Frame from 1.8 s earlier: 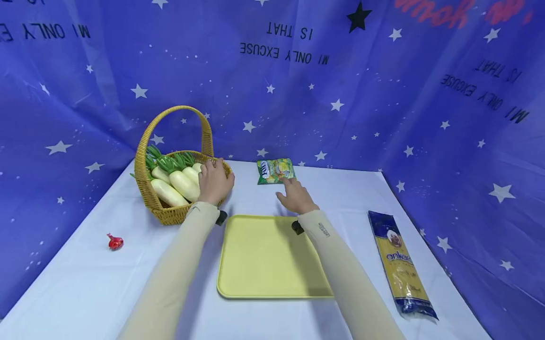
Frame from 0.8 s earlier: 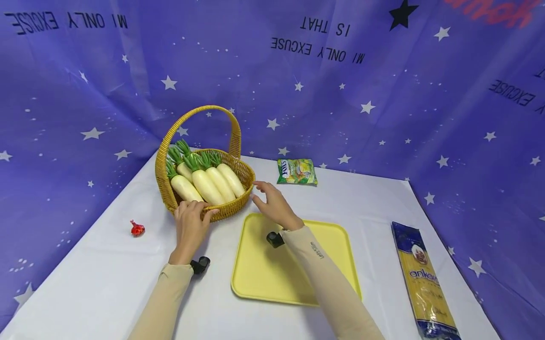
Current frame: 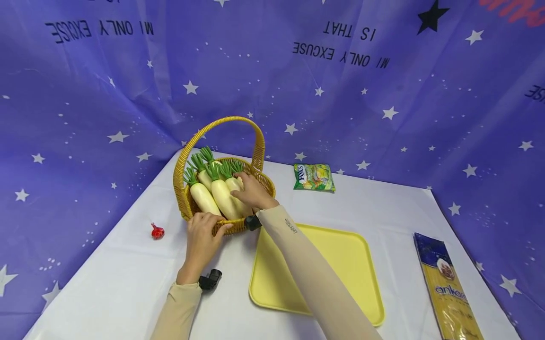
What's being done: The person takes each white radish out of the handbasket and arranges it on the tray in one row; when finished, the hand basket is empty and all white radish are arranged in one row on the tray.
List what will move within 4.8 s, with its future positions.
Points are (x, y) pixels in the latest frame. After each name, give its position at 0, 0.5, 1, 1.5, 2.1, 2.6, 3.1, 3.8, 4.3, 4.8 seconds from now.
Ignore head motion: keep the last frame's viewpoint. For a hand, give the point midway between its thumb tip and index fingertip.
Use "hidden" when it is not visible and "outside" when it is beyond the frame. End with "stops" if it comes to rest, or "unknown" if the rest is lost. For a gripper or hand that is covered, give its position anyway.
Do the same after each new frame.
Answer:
white radish with green leaves: (236, 192) (234, 191) (235, 189) (235, 189) (246, 180) (252, 178) (275, 223) (267, 255) (273, 256) (271, 261)
left hand: (226, 224) (226, 225) (226, 224) (226, 224) (226, 223) (225, 223) (226, 222) (227, 222) (213, 218) (217, 217)
right hand: (230, 184) (233, 189) (232, 187) (230, 189) (244, 171) (257, 169) (282, 212) (267, 241) (274, 236) (271, 189)

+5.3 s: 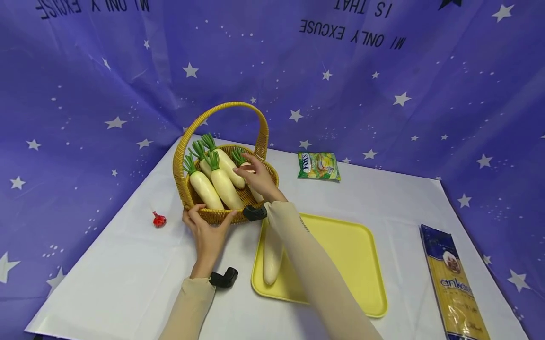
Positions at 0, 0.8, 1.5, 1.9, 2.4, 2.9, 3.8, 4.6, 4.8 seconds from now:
white radish with green leaves: (226, 189) (224, 188) (228, 186) (235, 174) (272, 196) (298, 254) (301, 262) (314, 280) (314, 280)
right hand: (236, 161) (218, 182) (223, 177) (234, 161) (270, 181) (296, 237) (301, 231) (266, 169) (255, 162)

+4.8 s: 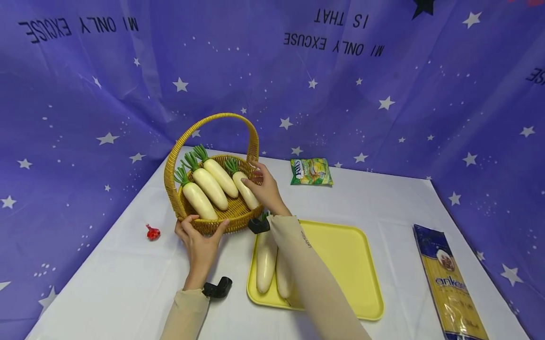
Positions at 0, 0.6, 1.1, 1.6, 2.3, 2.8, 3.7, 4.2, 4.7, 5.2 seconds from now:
white radish with green leaves: (245, 189) (243, 184) (242, 186) (239, 191) (240, 190) (248, 182) (313, 250) (306, 261) stops
right hand: (245, 169) (238, 177) (240, 183) (236, 192) (236, 183) (251, 175) (313, 244) (308, 253) (308, 245) (292, 213)

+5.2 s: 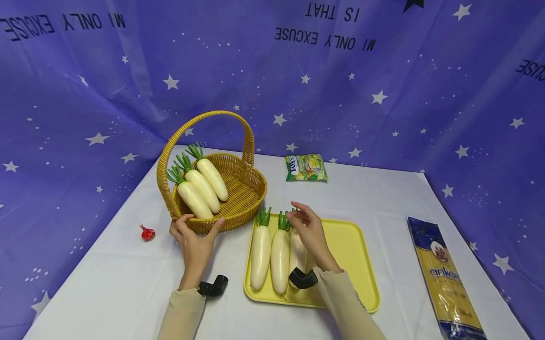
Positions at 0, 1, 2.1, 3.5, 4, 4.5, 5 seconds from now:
white radish with green leaves: (194, 200) (194, 200) (193, 198) (303, 217) (322, 257) stops
right hand: (287, 209) (197, 186) (191, 197) (309, 207) (326, 248) (321, 251) (322, 235)

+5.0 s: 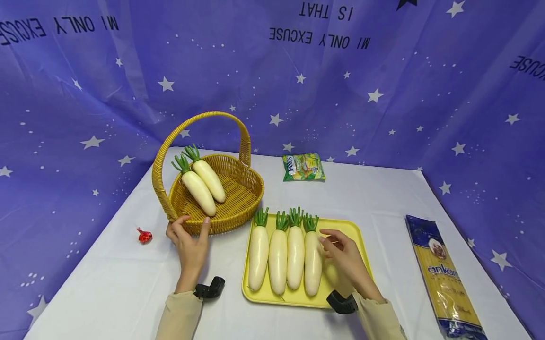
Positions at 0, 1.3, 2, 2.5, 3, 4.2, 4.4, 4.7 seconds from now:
white radish with green leaves: (199, 193) (199, 193) (196, 192) (195, 194) (194, 193) (312, 212) (332, 239) (333, 254)
right hand: (319, 235) (206, 176) (199, 191) (197, 197) (197, 193) (317, 215) (337, 240) (340, 257)

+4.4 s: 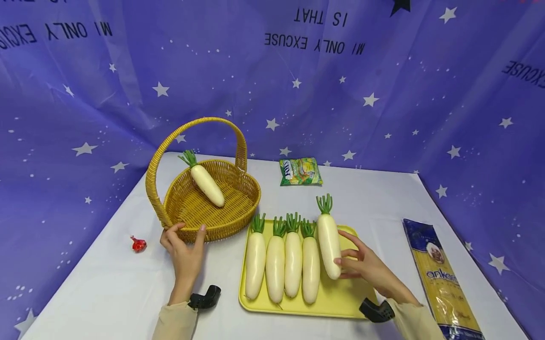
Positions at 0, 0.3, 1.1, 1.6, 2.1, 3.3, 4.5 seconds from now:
white radish with green leaves: (330, 246) (331, 261) (324, 259) stops
right hand: (335, 245) (338, 262) (322, 234) (253, 178) (216, 174) (211, 191) unknown

